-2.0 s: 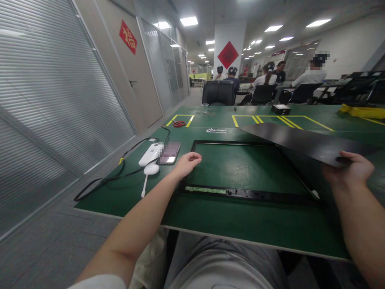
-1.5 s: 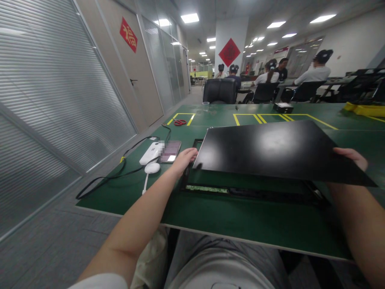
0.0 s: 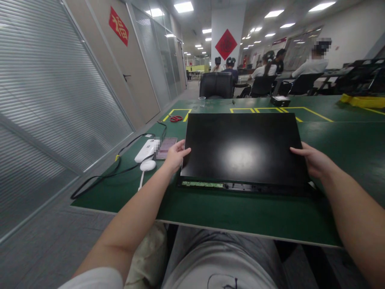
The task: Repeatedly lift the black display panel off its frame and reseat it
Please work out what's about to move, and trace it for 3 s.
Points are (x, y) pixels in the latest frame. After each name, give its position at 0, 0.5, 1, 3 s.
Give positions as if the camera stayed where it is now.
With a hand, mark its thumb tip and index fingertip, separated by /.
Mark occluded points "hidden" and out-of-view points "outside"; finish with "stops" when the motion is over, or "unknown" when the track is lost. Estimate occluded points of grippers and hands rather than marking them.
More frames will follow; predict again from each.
black display panel: (242, 149) (243, 151) (242, 151) (240, 157)
left hand: (193, 151)/(190, 142) (195, 153)/(191, 144) (195, 154)/(192, 146) (194, 157)/(192, 152)
right hand: (288, 152)/(287, 143) (289, 153)/(287, 145) (287, 154)/(284, 145) (277, 157)/(279, 152)

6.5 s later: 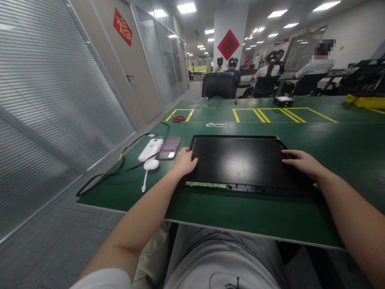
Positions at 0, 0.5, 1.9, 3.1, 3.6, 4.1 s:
left hand: (196, 159)/(194, 156) (191, 158)/(188, 156) (190, 158)/(189, 157) (194, 150)/(190, 142) (195, 151)/(197, 145) (198, 155)/(197, 149)
right hand: (282, 160)/(281, 153) (294, 157)/(292, 153) unknown

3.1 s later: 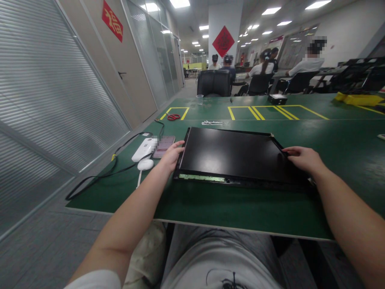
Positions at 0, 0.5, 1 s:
left hand: (188, 149)/(184, 141) (190, 150)/(191, 143) (193, 154)/(192, 148)

